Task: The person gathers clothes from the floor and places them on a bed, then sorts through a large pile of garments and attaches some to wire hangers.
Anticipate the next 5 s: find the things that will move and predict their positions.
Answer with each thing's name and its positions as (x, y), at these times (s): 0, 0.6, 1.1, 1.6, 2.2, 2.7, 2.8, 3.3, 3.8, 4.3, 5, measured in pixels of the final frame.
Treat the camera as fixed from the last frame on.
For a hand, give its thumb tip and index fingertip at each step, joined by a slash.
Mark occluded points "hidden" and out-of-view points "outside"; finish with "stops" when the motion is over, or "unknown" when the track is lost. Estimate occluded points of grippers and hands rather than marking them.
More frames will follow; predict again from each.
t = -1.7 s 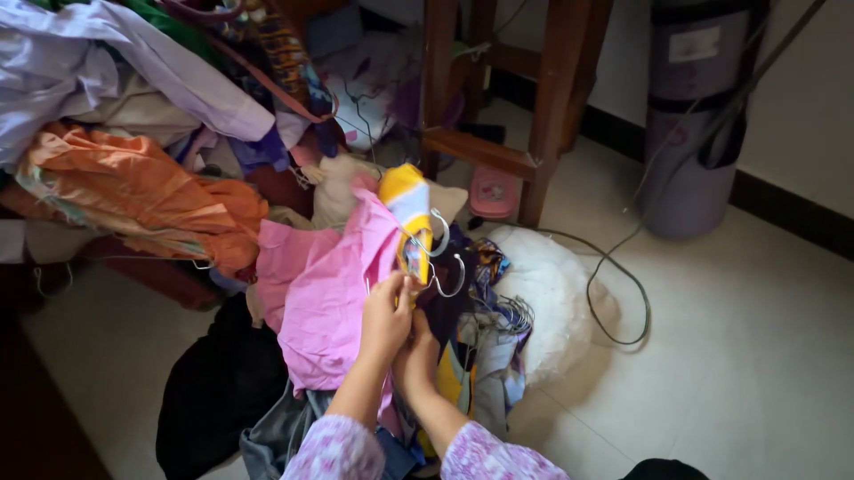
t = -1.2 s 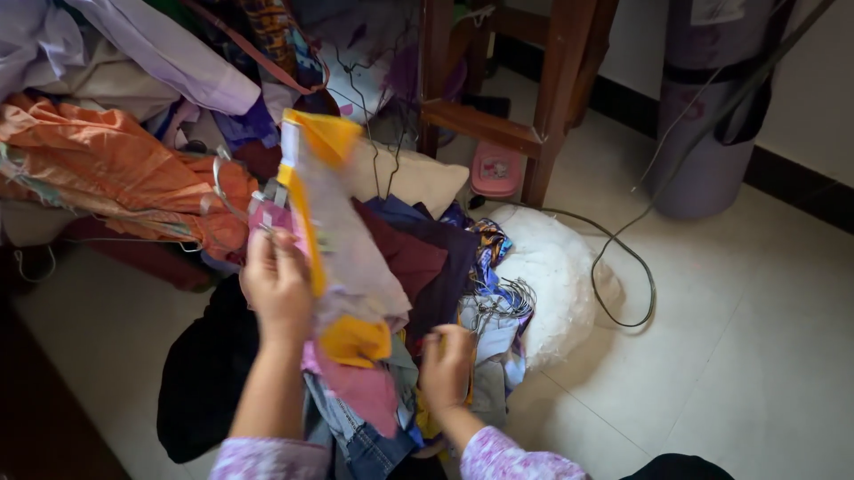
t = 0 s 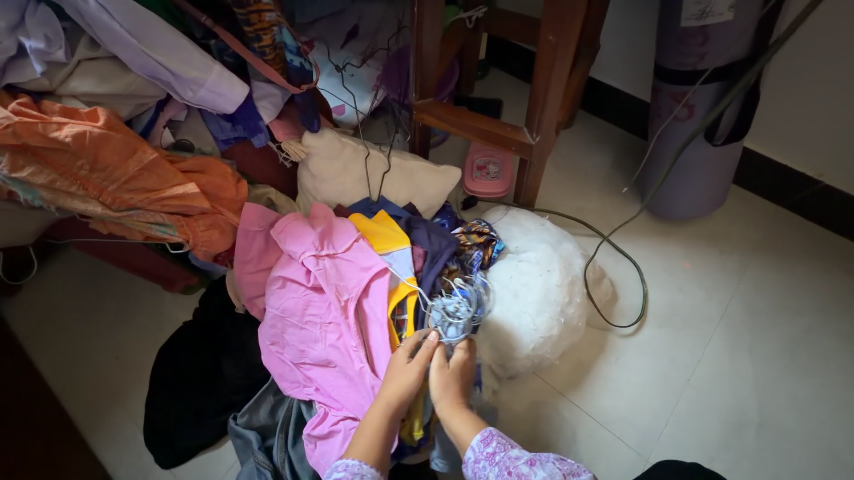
bundle of shirts on hangers with pink shirt in front: (360, 327) (355, 324) (350, 332) (351, 326) (237, 309) hidden hidden hidden hidden hidden hidden
left hand: (433, 338)/(438, 334) (425, 335)/(421, 329) (378, 326)/(377, 319) (405, 335)/(402, 324) (256, 364)/(267, 343) outside unknown
right hand: (439, 336)/(448, 331) (453, 325)/(443, 330) (454, 336)/(476, 326) (429, 341)/(438, 340) (296, 392)/(295, 358) unknown

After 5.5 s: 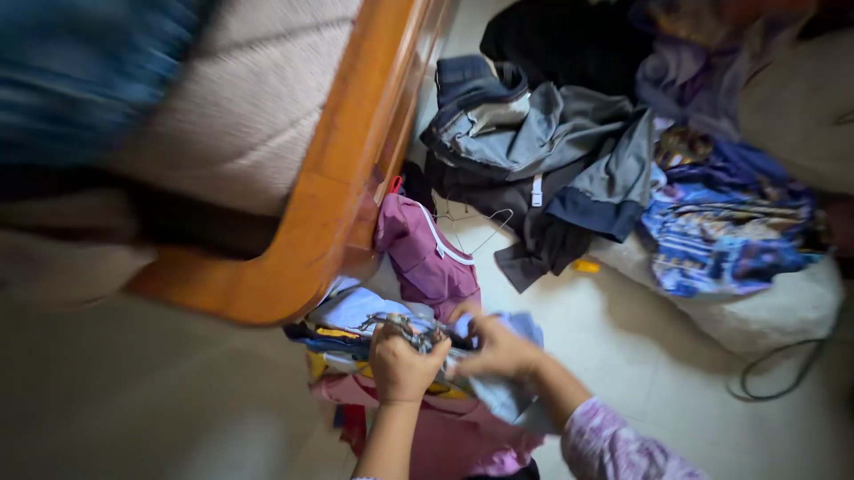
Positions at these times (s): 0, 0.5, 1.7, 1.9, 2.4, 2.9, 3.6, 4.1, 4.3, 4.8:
bundle of shirts on hangers with pink shirt in front: (427, 393) (453, 341) outside hidden hidden hidden hidden hidden hidden hidden
maroon printed T-shirt: (427, 256) (420, 233) (484, 324) (491, 411) hidden hidden outside hidden hidden hidden
single wire hanger: (483, 233) (499, 231) (580, 347) (561, 430) hidden hidden hidden hidden hidden hidden
left hand: (443, 334)/(410, 326) (449, 294)/(424, 303) (478, 453)/(433, 434) outside unknown
right hand: (459, 370)/(456, 329) (452, 260)/(465, 253) (525, 388)/(502, 358) outside unknown

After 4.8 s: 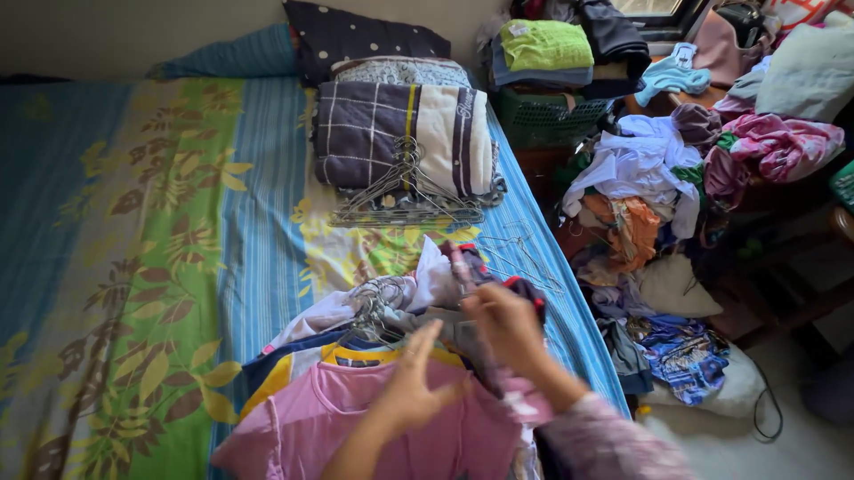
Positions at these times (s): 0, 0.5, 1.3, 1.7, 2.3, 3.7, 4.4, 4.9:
maroon printed T-shirt: (496, 333) (458, 353) (450, 333) (451, 343) (471, 332) (455, 303) (446, 335) (459, 311)
single wire hanger: (470, 288) (478, 266) (447, 305) (454, 328) (536, 246) (533, 195) stops
single wire hanger: hidden hidden hidden (410, 328) (436, 264) (398, 221) (281, 237) (428, 255)
left hand: (461, 386)/(428, 323) (404, 353)/(408, 312) (421, 320)/(429, 318) (424, 330)/(428, 318) (453, 273)/(453, 248) (385, 212)/(396, 226) (209, 200)/(232, 213) (415, 215)/(412, 223)
right hand: (467, 304)/(469, 303) (481, 275)/(470, 267) (451, 349)/(448, 336) (474, 317)/(476, 317) (565, 256)/(565, 254) (527, 240)/(519, 249) (499, 281)/(503, 287) (511, 239)/(502, 226)

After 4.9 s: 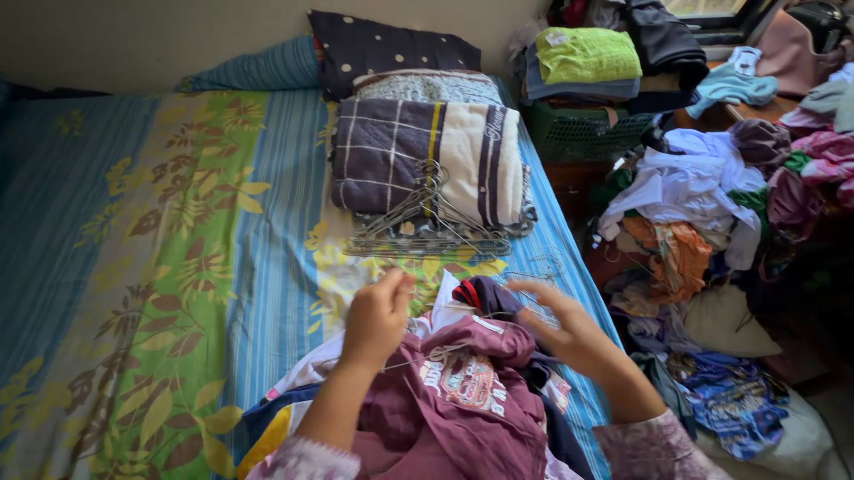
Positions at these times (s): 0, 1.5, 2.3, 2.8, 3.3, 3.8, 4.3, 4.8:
bundle of shirts on hangers with pink shirt in front: (287, 440) (287, 440) outside outside hidden outside outside outside
maroon printed T-shirt: (454, 400) (492, 372) outside stops
bunch of wire hangers: hidden (358, 367) (350, 392) (310, 395) (239, 390) (258, 368) (290, 362) (273, 333)
left hand: (407, 279)/(404, 286) (354, 395)/(337, 373) (364, 366)/(335, 364) (292, 340)/(309, 358) (168, 313)/(213, 336) (186, 304)/(224, 323) (239, 306)/(259, 319) (184, 298)/(211, 307)
right hand: (520, 314)/(511, 293) (527, 346)/(521, 334) (404, 452)/(416, 437) (394, 479)/(403, 451) (440, 450)/(432, 439) (465, 434)/(467, 432) (419, 442)/(420, 426) (433, 445)/(437, 439)

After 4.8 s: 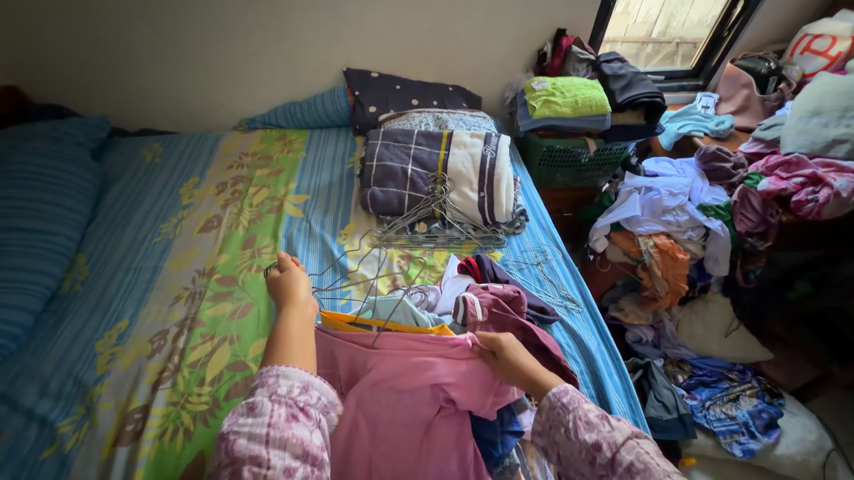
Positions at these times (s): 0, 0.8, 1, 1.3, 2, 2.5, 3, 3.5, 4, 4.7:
bundle of shirts on hangers with pink shirt in front: (407, 393) (409, 402) (422, 404) (434, 407) stops
bunch of wire hangers: (340, 287) (326, 283) (323, 277) (293, 250) (419, 277) (440, 276) (442, 328) (431, 298) stops
left hand: (281, 252)/(298, 262) (281, 229)/(306, 243) (237, 235)/(255, 239) (222, 180)/(244, 193) (378, 182)/(382, 199) (408, 253)/(414, 219) (402, 285)/(417, 249) (414, 247)/(405, 204) (433, 241)/(422, 191) (424, 260)/(433, 235)
right hand: (471, 350)/(473, 350) (458, 335)/(465, 337) (487, 338)/(486, 330) (460, 304)/(451, 293) (513, 296)/(519, 277) (564, 286)/(558, 276) (573, 293)/(564, 289) (500, 307)/(470, 272) (460, 308)/(474, 313) (486, 252)/(487, 241)

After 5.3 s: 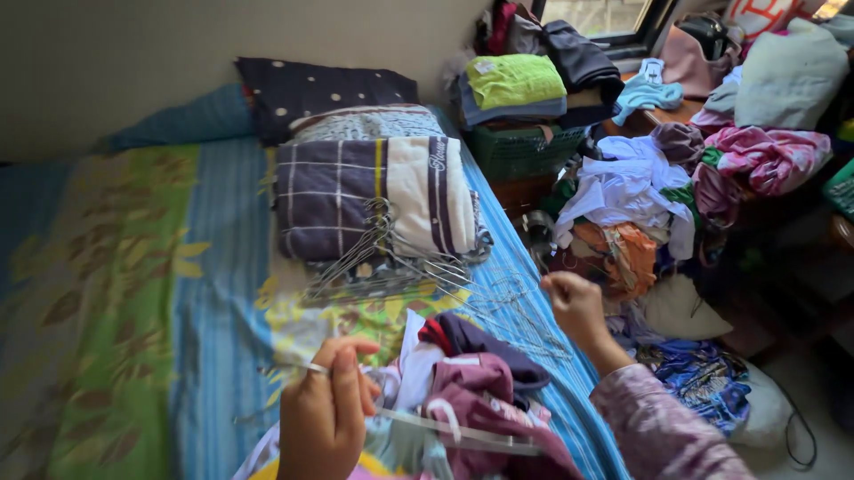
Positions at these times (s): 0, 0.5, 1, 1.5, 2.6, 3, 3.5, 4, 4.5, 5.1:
bundle of shirts on hangers with pink shirt in front: (387, 453) (387, 453) (387, 453) (387, 453) outside outside outside stops
bunch of wire hangers: (407, 416) (437, 294) (396, 238) (389, 259) (362, 279) stops
left hand: (348, 352)/(370, 348) (406, 266)/(420, 273) (378, 225)/(382, 228) (374, 306)/(359, 286) outside/(345, 445) outside outside (287, 417)/(299, 422) (255, 455)/(268, 452) (184, 365)/(223, 374)
right hand: (547, 280)/(547, 278) (532, 312)/(540, 310) (453, 323)/(441, 308) (444, 273)/(440, 269) outside outside/(437, 461) (416, 471)/(424, 438) outside outside (435, 449)/(439, 447)

